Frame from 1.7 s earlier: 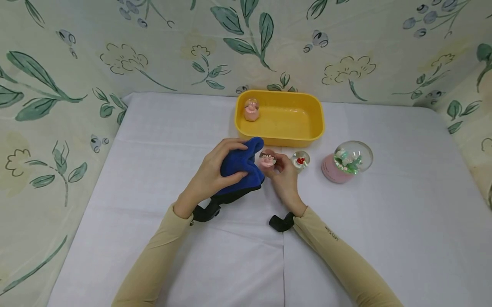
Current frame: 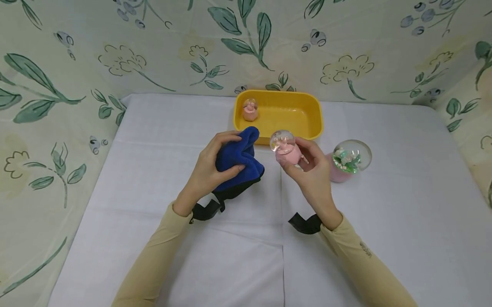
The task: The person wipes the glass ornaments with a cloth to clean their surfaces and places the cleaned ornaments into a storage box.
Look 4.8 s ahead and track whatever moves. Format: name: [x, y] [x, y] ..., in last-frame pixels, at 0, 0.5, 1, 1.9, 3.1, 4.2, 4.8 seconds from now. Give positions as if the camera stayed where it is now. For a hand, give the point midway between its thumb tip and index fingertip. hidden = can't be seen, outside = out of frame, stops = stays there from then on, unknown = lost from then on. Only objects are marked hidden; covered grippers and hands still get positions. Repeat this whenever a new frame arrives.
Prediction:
blue cleaning cloth: [239, 161] [242, 161] [248, 161] [254, 171] [252, 170] [251, 169] [252, 173]
small snow globe with faceted pink base: [285, 148] [283, 148] [277, 152] [273, 161] [272, 164] stops
left hand: [245, 153] [247, 152] [251, 151] [266, 163] [262, 160] [261, 157] [263, 161]
right hand: [291, 150] [294, 149] [288, 153] [283, 164] [284, 169] stops

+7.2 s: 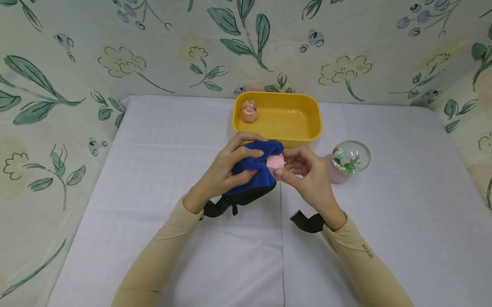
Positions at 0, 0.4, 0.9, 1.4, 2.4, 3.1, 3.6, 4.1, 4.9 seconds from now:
left hand: [263, 162] [261, 157] [262, 164] [260, 165] [264, 168] [259, 160] [263, 168] [264, 168] [251, 155]
right hand: [282, 163] [283, 162] [282, 168] [281, 165] [284, 169] [279, 169] [282, 166] [285, 162] [292, 160]

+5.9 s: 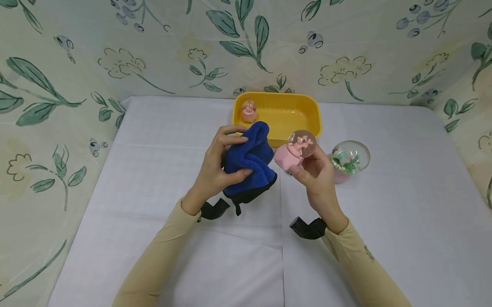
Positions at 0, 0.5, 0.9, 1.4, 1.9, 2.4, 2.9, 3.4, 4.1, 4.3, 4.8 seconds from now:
blue cleaning cloth: [249, 161] [250, 162] [251, 161] [251, 167] [252, 171] [254, 174] [253, 170] [252, 171] [250, 170] [250, 173] [255, 174]
small snow globe with faceted pink base: [295, 151] [295, 156] [294, 155] [284, 161] [276, 167] [278, 168] [276, 163] [275, 166] [271, 163] [272, 166] [277, 169]
left hand: [251, 154] [253, 154] [255, 154] [255, 156] [262, 160] [269, 170] [265, 163] [264, 165] [260, 161] [260, 163] [268, 171]
right hand: [296, 152] [294, 154] [293, 155] [290, 161] [285, 170] [287, 171] [283, 161] [285, 167] stops

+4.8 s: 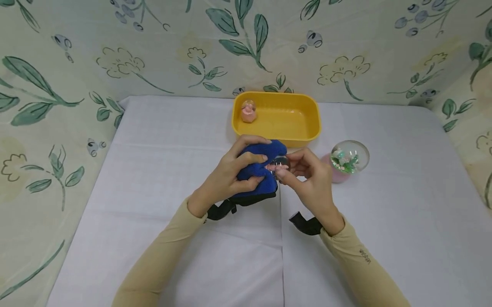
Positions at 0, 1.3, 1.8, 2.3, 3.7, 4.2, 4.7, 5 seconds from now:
left hand: [269, 169] [268, 169] [260, 158] [264, 164] [267, 170] [260, 164] [269, 172] [262, 165]

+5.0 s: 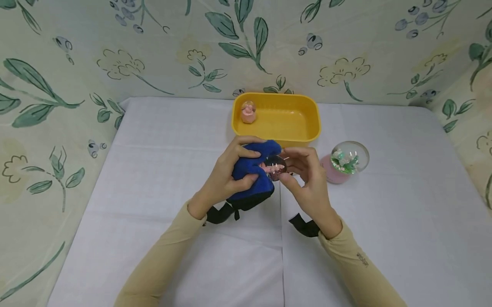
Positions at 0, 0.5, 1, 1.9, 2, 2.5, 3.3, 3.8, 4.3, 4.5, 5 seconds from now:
blue cleaning cloth: [252, 174] [250, 177] [257, 173] [259, 168] [258, 167] [249, 165] [241, 162] [239, 163] [238, 167] [240, 167] [242, 169]
small snow globe with faceted pink base: [273, 167] [272, 170] [279, 169] [278, 161] [278, 160] [279, 158] [293, 145] [286, 129] [280, 114] [277, 111] [273, 106]
left hand: [262, 165] [261, 165] [272, 173] [269, 168] [268, 168] [257, 157] [248, 153] [248, 154] [248, 158] [250, 159] [253, 161]
right hand: [286, 165] [281, 174] [287, 169] [283, 159] [284, 158] [293, 151] [303, 134] [296, 118] [287, 104] [283, 100] [278, 96]

